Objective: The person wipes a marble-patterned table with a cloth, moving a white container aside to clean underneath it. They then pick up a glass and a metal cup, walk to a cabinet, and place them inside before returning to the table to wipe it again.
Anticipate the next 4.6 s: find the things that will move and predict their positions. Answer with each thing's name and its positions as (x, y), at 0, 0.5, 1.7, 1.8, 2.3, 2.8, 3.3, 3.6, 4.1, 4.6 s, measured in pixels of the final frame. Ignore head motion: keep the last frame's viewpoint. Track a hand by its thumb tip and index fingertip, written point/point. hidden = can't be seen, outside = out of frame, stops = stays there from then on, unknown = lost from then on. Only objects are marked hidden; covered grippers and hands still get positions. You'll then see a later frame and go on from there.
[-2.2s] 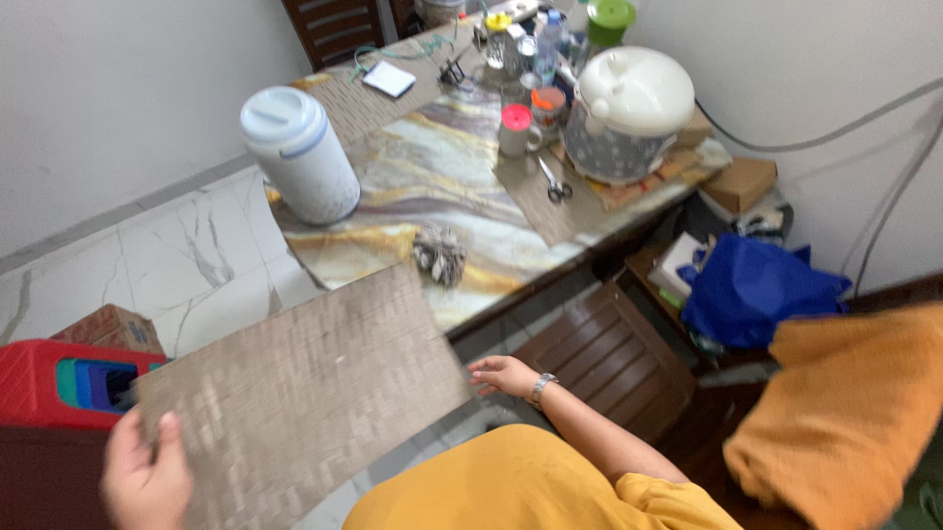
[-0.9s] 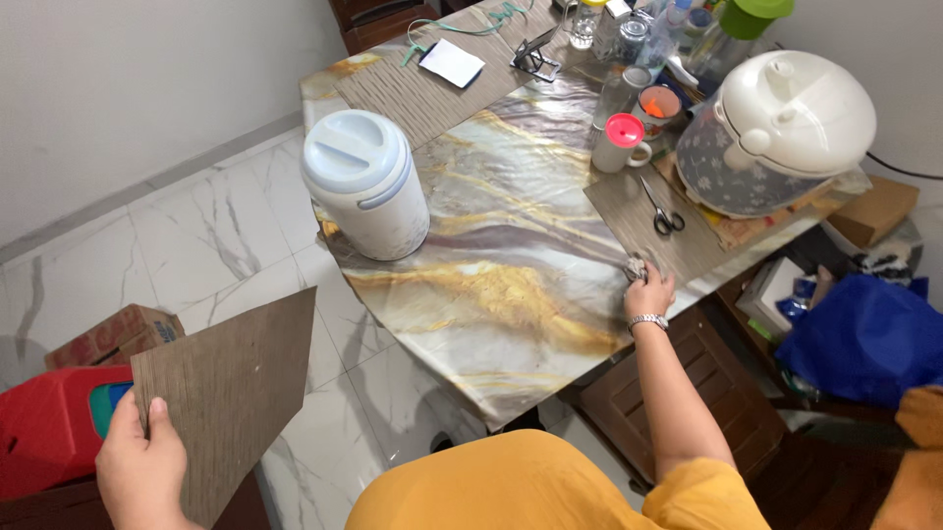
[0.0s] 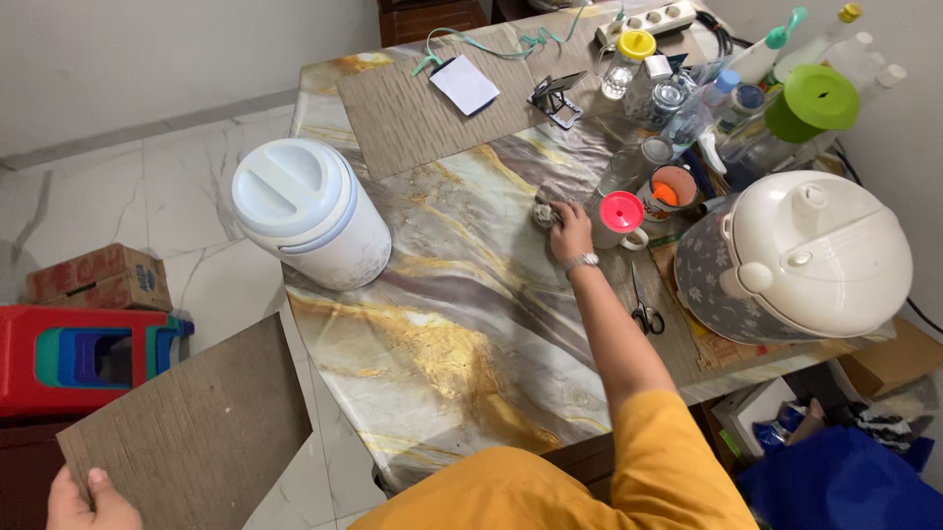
brown woven placemat: (192, 434) (187, 452) (99, 497) (109, 479) (216, 426) outside outside outside outside outside
striped cloth: (547, 215) (380, 368) (510, 400) (463, 404) (438, 475) outside outside outside outside (607, 393)
left hand: (94, 475)/(96, 456) (77, 498)/(73, 482) outside/(0, 512) outside (68, 446)/(56, 418) (232, 510)/(228, 486) (571, 486)/(558, 461) (634, 491)/(626, 466) (608, 525)/(620, 493) (436, 438)/(442, 416)
right hand: (556, 223)/(551, 201) (398, 381)/(381, 385) (511, 411)/(507, 392) (459, 427)/(454, 415) (460, 450)/(471, 434) outside/(538, 527) outside outside outside (597, 422)/(614, 398)

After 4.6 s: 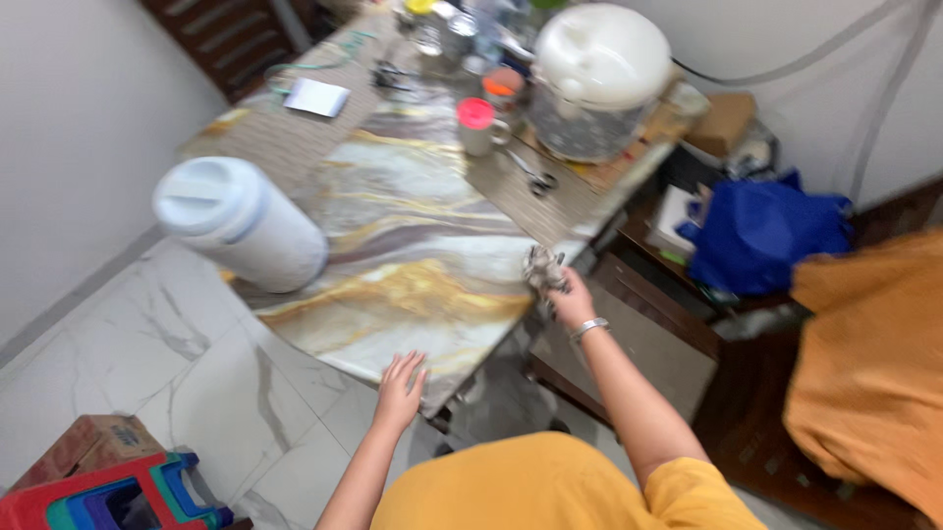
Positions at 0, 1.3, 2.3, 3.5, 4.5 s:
striped cloth: (544, 271) (428, 126) (407, 153) (454, 341) (508, 304)
left hand: (425, 373)/(423, 355) (385, 284)/(368, 270) (375, 288)/(348, 270) (402, 417)/(374, 395) (307, 516)/(284, 497)
right hand: (547, 296)/(552, 273) (444, 145)/(435, 132) (406, 170)/(403, 150) (478, 328)/(457, 321) (496, 306)/(489, 292)

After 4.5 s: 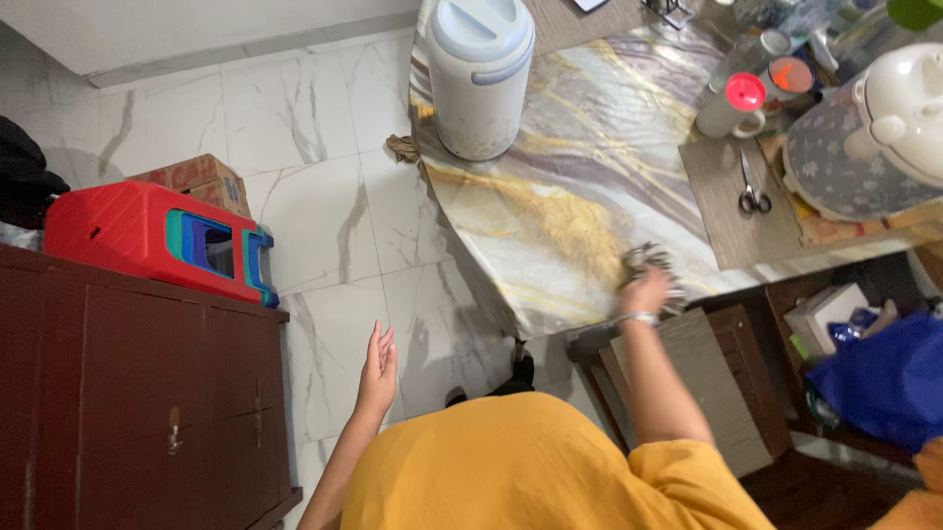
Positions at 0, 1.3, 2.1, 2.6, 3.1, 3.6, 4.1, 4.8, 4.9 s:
striped cloth: (650, 274) (473, 303) (572, 286) (490, 215) (595, 271) (523, 241) (586, 174) (599, 284) (605, 303)
white insulated jug with pale blue lid: (479, 74) (479, 74) (479, 74) (479, 74) (479, 74) (479, 74) (479, 74) (506, 66) (501, 65)
left hand: (394, 346)/(379, 320) (413, 340)/(395, 319) (496, 278)/(488, 252) (344, 266)/(339, 243) (328, 241)/(328, 221) (440, 180)/(441, 146) (468, 74)/(472, 41) (490, 44)/(501, 46) (489, 43)/(500, 45)
right hand: (637, 269)/(637, 253) (491, 286)/(479, 285) (589, 311)/(584, 285) (500, 243)/(501, 220) (570, 288)/(591, 275) (525, 255)/(525, 247) (584, 210)/(573, 190) (598, 288)/(606, 291) (597, 302)/(609, 300)

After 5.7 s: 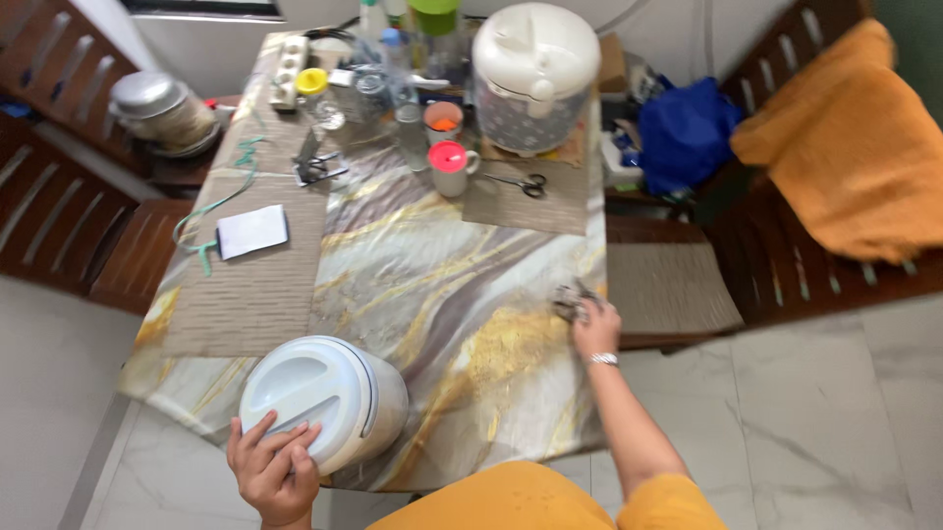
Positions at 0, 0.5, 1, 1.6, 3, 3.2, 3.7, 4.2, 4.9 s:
striped cloth: (573, 303) (419, 311) (557, 254) (443, 411) (573, 404) (562, 376) (564, 379) (582, 372) (504, 304)
white insulated jug with pale blue lid: (324, 403) (341, 416) (346, 420) (331, 403) (334, 395) (336, 395) (327, 419) stops
left hand: (299, 444)/(315, 428) (311, 458)/(325, 435) (318, 458)/(331, 435) (308, 448)/(318, 433) (321, 454)/(320, 431) (323, 453)/(324, 432) (346, 443)/(338, 440) (518, 429)/(500, 404) (565, 381)/(532, 366)
right hand: (578, 314)/(579, 298) (437, 323)/(424, 308) (559, 268)/(563, 247) (462, 432)/(447, 421) (573, 424)/(576, 404) (561, 396)/(577, 379) (575, 382)/(578, 372) (598, 373)/(597, 364) (578, 314)/(562, 300)

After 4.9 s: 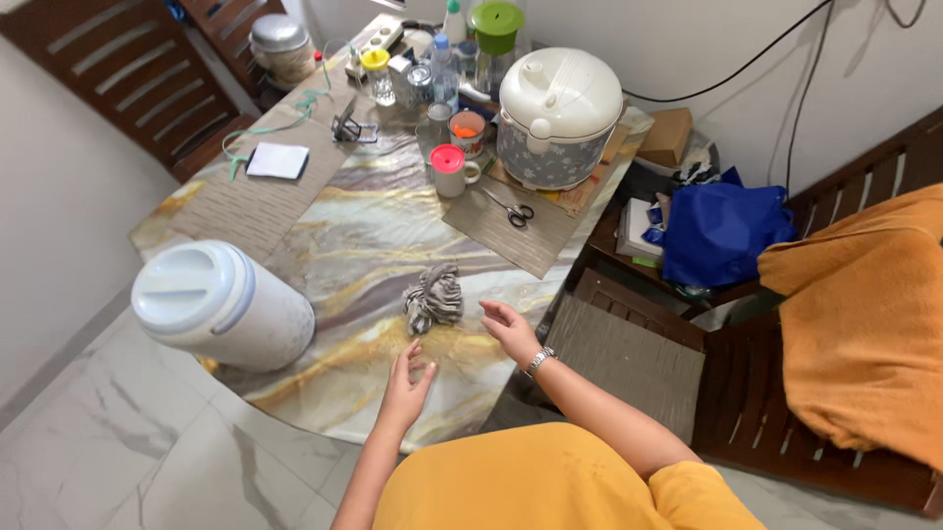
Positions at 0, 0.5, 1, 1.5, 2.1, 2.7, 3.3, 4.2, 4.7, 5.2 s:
clear glass mug: (418, 84) (418, 84) (418, 84) (418, 84) (434, 67) (426, 65) (411, 256) (373, 349) (359, 351) (357, 354)
grey metal cup: (439, 124) (439, 124) (439, 124) (439, 124) (439, 124) (439, 124) (439, 124) (439, 124) (442, 118) (460, 120)
left hand: (431, 370)/(414, 344) (430, 381)/(410, 359) (392, 376)/(372, 358) (402, 319)/(378, 307) (398, 289)/(376, 285) (402, 290)/(379, 285) (420, 315)/(387, 299) (391, 352)/(358, 347) (382, 338)/(351, 337) (384, 348)/(346, 343)
right hand: (484, 322)/(482, 306) (502, 329)/(501, 314) (474, 248)/(478, 224) (420, 107)/(423, 83) (424, 84)/(436, 54) (408, 83)/(416, 50) (427, 268)/(399, 241) (396, 352)/(349, 329) (435, 116)/(431, 93) (466, 112)/(449, 98)

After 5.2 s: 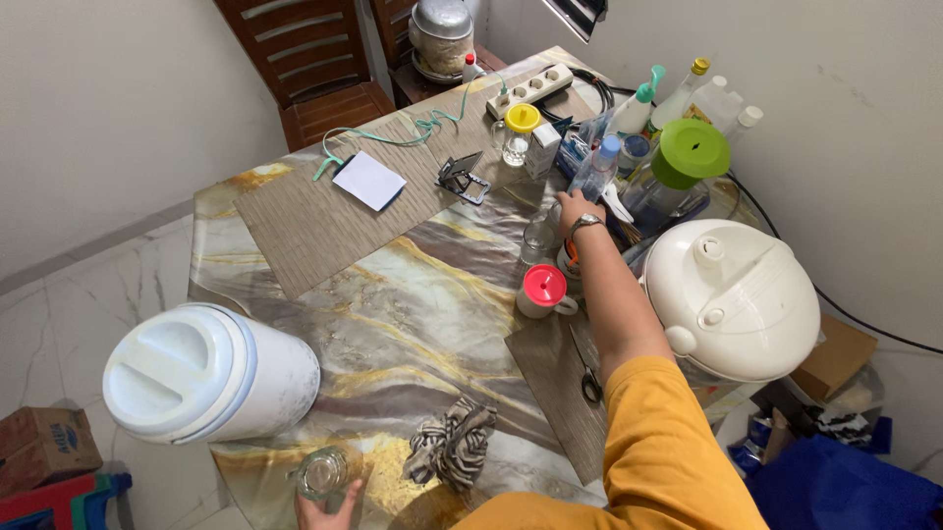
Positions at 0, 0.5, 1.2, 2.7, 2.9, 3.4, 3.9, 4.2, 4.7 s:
clear glass mug: (323, 474) (330, 475) (322, 459) (348, 457) (354, 462) (359, 476) (354, 475) (346, 483) (352, 474)
grey metal cup: (561, 211) (562, 208) (436, 376) (369, 520) (371, 527) outside outside stops
left hand: (356, 477)/(318, 453) (357, 488)/(307, 465) (339, 509)/(287, 496) (330, 486)/(317, 470) (341, 492)/(331, 480) (362, 526)/(360, 504) (382, 529)/(373, 517) (379, 523)/(374, 525) (378, 517)/(375, 522)
right hand: (570, 224)/(557, 197) (566, 227)/(558, 195) (433, 385)/(437, 338) (378, 509)/(368, 450) (374, 510)/(365, 455) (400, 526)/(369, 464) outside/(369, 472) outside/(369, 470) outside/(370, 472)

